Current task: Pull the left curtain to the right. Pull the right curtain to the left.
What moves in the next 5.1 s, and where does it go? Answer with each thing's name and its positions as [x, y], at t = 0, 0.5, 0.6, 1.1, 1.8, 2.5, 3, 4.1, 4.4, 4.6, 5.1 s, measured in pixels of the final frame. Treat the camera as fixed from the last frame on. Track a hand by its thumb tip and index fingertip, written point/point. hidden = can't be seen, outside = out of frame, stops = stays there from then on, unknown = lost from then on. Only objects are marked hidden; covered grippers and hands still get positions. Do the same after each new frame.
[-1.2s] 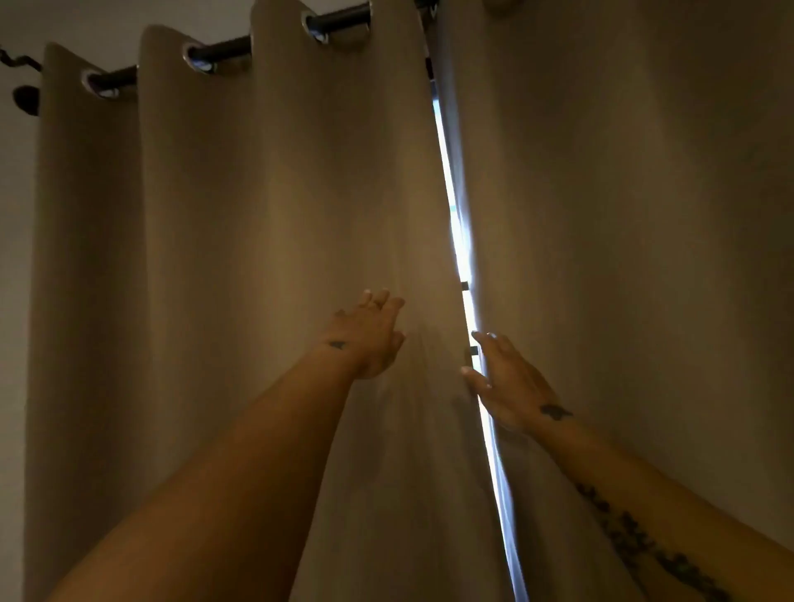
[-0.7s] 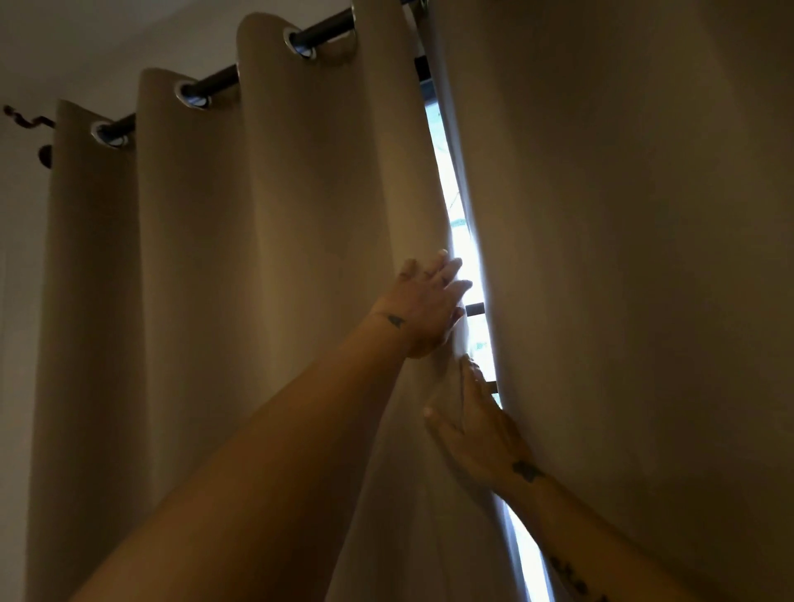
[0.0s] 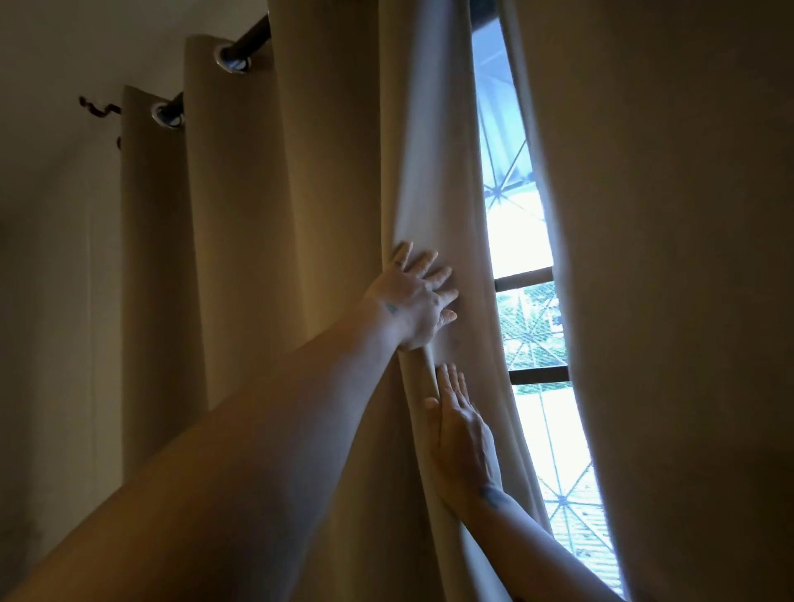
beige grommet curtain panel: [310, 292] [271, 308] [259, 314] [199, 341] [157, 354] [145, 353] [143, 355] [159, 426] [159, 426] [159, 426] hidden
beige grommet curtain panel: [682, 298] [682, 298] [682, 298] [682, 298] [682, 298] [682, 298] [682, 298] [682, 298] [682, 298] [682, 298] outside
left hand: [458, 307]/[461, 278] [346, 325]/[357, 298] [328, 329]/[339, 301] [224, 343]/[240, 315] [156, 356]/[168, 329] [133, 363]/[143, 337] [132, 365]/[140, 339] [204, 389]/[209, 361] [270, 407]/[273, 375] [318, 413]/[320, 379] [440, 419]/[451, 371]
right hand: [432, 391]/[441, 359] [318, 401]/[340, 374] [302, 401]/[324, 372] [199, 401]/[215, 380] [137, 406]/[145, 388] [118, 411]/[125, 396] [116, 416]/[122, 401] [245, 437]/[260, 409] [340, 407]/[352, 377] [401, 379]/[413, 345] [523, 337]/[534, 293]

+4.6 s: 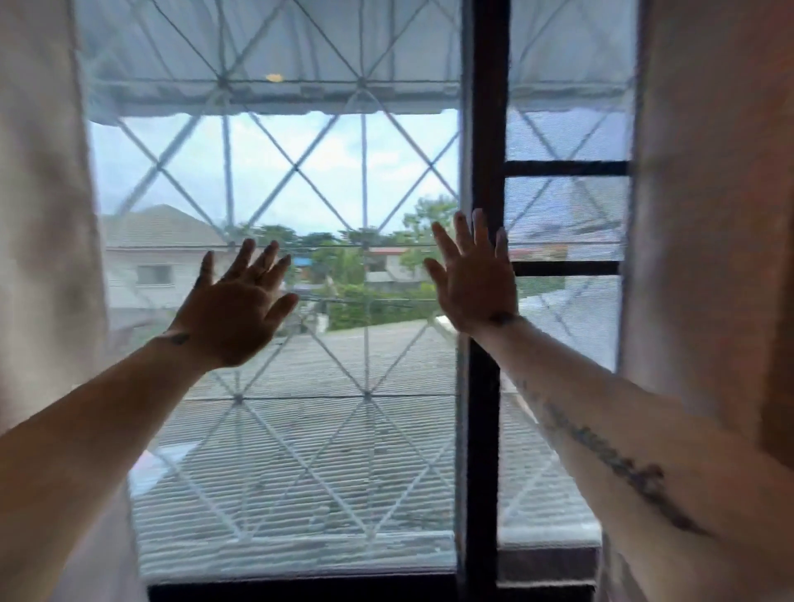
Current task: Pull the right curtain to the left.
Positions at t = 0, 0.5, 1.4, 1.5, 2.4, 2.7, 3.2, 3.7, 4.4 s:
beige grommet curtain panel: [717, 273] outside outside outside outside outside outside outside outside
left hand: [294, 293]/[287, 248] [516, 296]/[496, 252] outside/[743, 322] outside/[745, 322] outside outside outside outside outside
right hand: [427, 256]/[439, 220] [603, 219]/[619, 175] [734, 194]/[763, 138] [736, 195]/[767, 140] outside outside outside outside outside

